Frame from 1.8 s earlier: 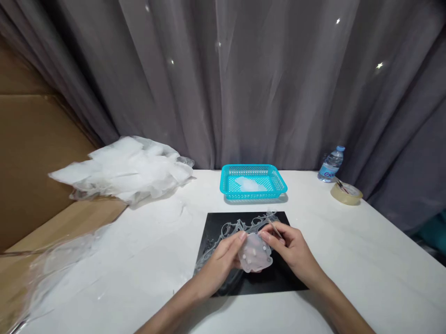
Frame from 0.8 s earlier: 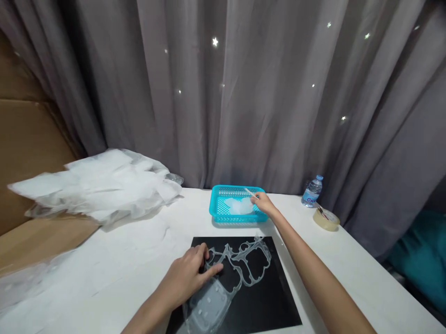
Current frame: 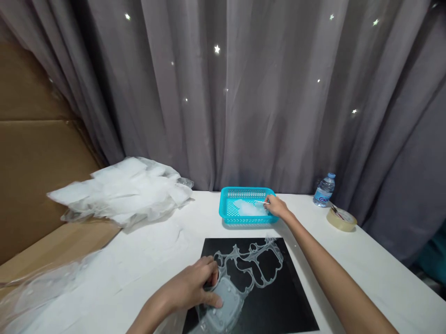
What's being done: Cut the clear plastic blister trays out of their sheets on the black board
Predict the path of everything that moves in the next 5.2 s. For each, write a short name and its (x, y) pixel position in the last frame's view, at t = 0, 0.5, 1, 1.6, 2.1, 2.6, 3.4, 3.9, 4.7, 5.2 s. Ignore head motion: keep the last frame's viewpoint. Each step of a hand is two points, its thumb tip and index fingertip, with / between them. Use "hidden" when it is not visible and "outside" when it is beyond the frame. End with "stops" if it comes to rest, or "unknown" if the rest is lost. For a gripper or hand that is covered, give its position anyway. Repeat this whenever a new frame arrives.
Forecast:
clear plastic blister tray: (223, 305) (230, 299) (232, 291) (234, 288) (238, 286) (237, 286) (239, 287) (235, 291) (239, 290) (241, 288)
clear plastic sheet with cutouts: (240, 271) (243, 271) (245, 267) (252, 267) (250, 268) (253, 260) (252, 259) (249, 261) (252, 261) (254, 260)
white craft knife: (262, 202) hidden hidden (272, 194) (287, 255) (276, 284) (275, 293) (273, 296) (276, 305) (277, 303)
left hand: (221, 306)/(211, 289) (226, 266)/(218, 272) (227, 251)/(218, 256) (238, 270)/(235, 265) (237, 286)/(242, 267) (236, 308)/(248, 281) (233, 280)/(244, 287) (238, 310)/(247, 297) (240, 311)/(245, 303) (241, 308)/(245, 301)

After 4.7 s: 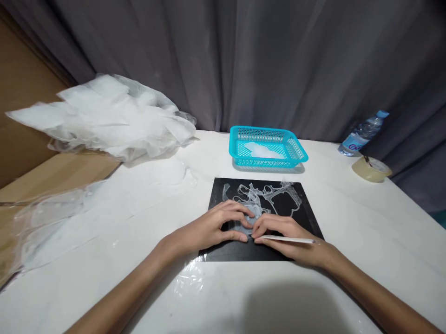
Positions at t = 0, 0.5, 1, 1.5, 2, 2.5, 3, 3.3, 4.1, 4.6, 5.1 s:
clear plastic blister tray: (245, 224) (248, 222) (248, 222) (248, 219) (249, 219) (247, 210) (248, 207) (249, 206) (262, 190) (252, 206) (263, 197)
white craft knife: (287, 239) (288, 237) (292, 271) (287, 265) (290, 254) (287, 255) (287, 237) (287, 235) (307, 205) (303, 227) (312, 203)
left hand: (247, 240)/(252, 234) (248, 239)/(252, 233) (249, 238)/(256, 228) (249, 236)/(254, 209) (248, 234)/(256, 209) (252, 221)/(234, 244) (256, 219)/(247, 231) (255, 219)/(247, 229) (245, 225)/(237, 230) (246, 192)/(242, 206) (238, 199)/(227, 208)
right hand: (258, 241)/(256, 245) (264, 239)/(262, 244) (266, 243)/(255, 247) (260, 244)/(250, 234) (262, 237)/(250, 235) (260, 230)/(247, 226) (261, 223)/(245, 222) (260, 221)/(245, 221) (279, 191)/(269, 193) (268, 214)/(256, 213) (284, 188)/(275, 191)

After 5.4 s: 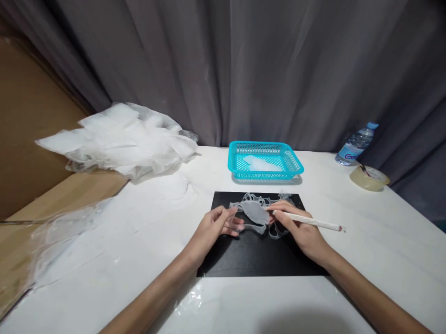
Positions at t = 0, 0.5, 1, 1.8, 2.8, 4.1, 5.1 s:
clear plastic blister tray: (256, 212) (248, 237) (259, 232) (287, 209) (287, 234) (281, 235) (272, 230)
white craft knife: (308, 221) (316, 222) (277, 270) (312, 207) (296, 231) (299, 229) (288, 223)
left hand: (239, 205)/(232, 221) (247, 212)/(233, 217) (253, 216)/(240, 219) (249, 231)/(237, 227) (258, 236)/(254, 244) (263, 232)/(263, 242) (265, 234)/(262, 235)
right hand: (276, 212)/(265, 213) (282, 221)/(265, 218) (257, 239)/(254, 226) (295, 195)/(293, 207) (277, 220)/(282, 231) (277, 218)/(274, 226) (279, 223)/(277, 226)

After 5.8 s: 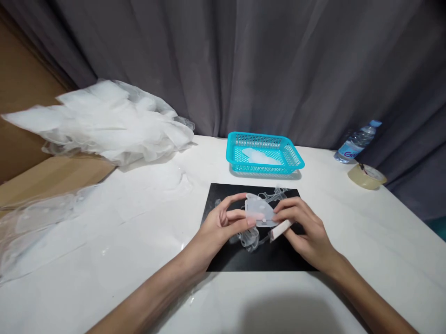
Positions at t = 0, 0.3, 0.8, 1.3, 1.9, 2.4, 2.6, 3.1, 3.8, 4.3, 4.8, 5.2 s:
clear plastic blister tray: (259, 211) (258, 211) (242, 209) (247, 208) (249, 209) (245, 214) (247, 217) (247, 216) (245, 222) (247, 223) stops
white craft knife: (281, 229) (290, 230) (330, 213) (306, 222) (309, 221) (316, 232) (312, 235) (300, 228) (333, 243) (309, 253) (317, 246) (314, 259)
left hand: (257, 218)/(250, 197) (258, 218)/(258, 215) (255, 214)/(252, 209) (258, 215)/(260, 205) (261, 216)/(260, 209) (263, 221)/(255, 223) (263, 221)/(255, 223) (261, 220)/(254, 225) (264, 227)/(252, 226) (259, 220)/(261, 232) (260, 222)/(261, 235) (260, 225)/(252, 226)
right hand: (282, 221)/(275, 225) (278, 220)/(271, 215) (314, 189)/(283, 214) (272, 217)/(278, 226) (272, 217)/(276, 225) (267, 217)/(273, 222) (265, 218)/(273, 223) (265, 214)/(272, 222) (298, 202)/(282, 213) (268, 226)/(268, 231) (275, 221)/(269, 235) (269, 233)/(268, 230)

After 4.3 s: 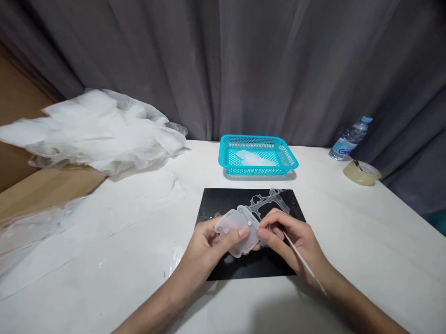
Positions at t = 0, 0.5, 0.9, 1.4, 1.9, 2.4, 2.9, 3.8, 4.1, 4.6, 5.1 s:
clear plastic blister tray: (238, 231) (240, 231) (239, 232) (241, 251) (240, 250) (249, 239) (249, 241) (249, 249) (248, 240) (256, 236) (254, 240)
white craft knife: (302, 260) (308, 252) (306, 266) (306, 286) (303, 289) (300, 293) (294, 295) (294, 282) (295, 262) (299, 259) (304, 286)
left hand: (250, 227)/(253, 239) (250, 229)/(253, 242) (251, 232)/(244, 233) (251, 250)/(255, 244) (249, 250)/(256, 244) (246, 249)/(255, 254) (243, 247)/(253, 253) (251, 236)/(248, 236) (246, 222)/(241, 227) (250, 231)/(240, 233) (250, 241)/(248, 245)
right hand: (260, 232)/(261, 238) (265, 227)/(261, 242) (260, 240)/(260, 236) (266, 242)/(264, 241) (266, 247)/(265, 244) (270, 246)/(268, 249) (269, 245)/(264, 249) (260, 250)/(259, 227) (257, 241)/(261, 240) (265, 231)/(265, 233) (272, 238)/(260, 235)

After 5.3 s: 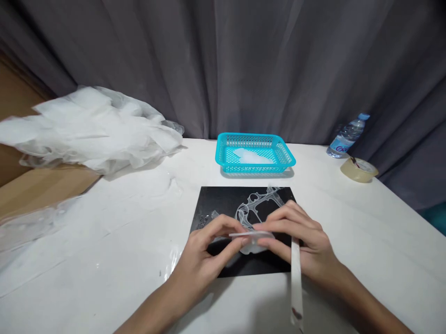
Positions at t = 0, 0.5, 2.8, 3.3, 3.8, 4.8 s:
clear plastic blister tray: (251, 236) (249, 236) (152, 197) (147, 193) (144, 195) (150, 193)
white craft knife: (296, 280) (292, 267) (370, 202) (359, 197) (347, 192) (378, 199)
left hand: (248, 239)/(247, 239) (251, 241)/(249, 233) (167, 196)/(163, 190) (157, 192)/(153, 186) (150, 183)/(157, 187) (162, 199)/(156, 194)
right hand: (265, 237)/(255, 229) (265, 232)/(263, 232) (365, 198)/(372, 208) unknown

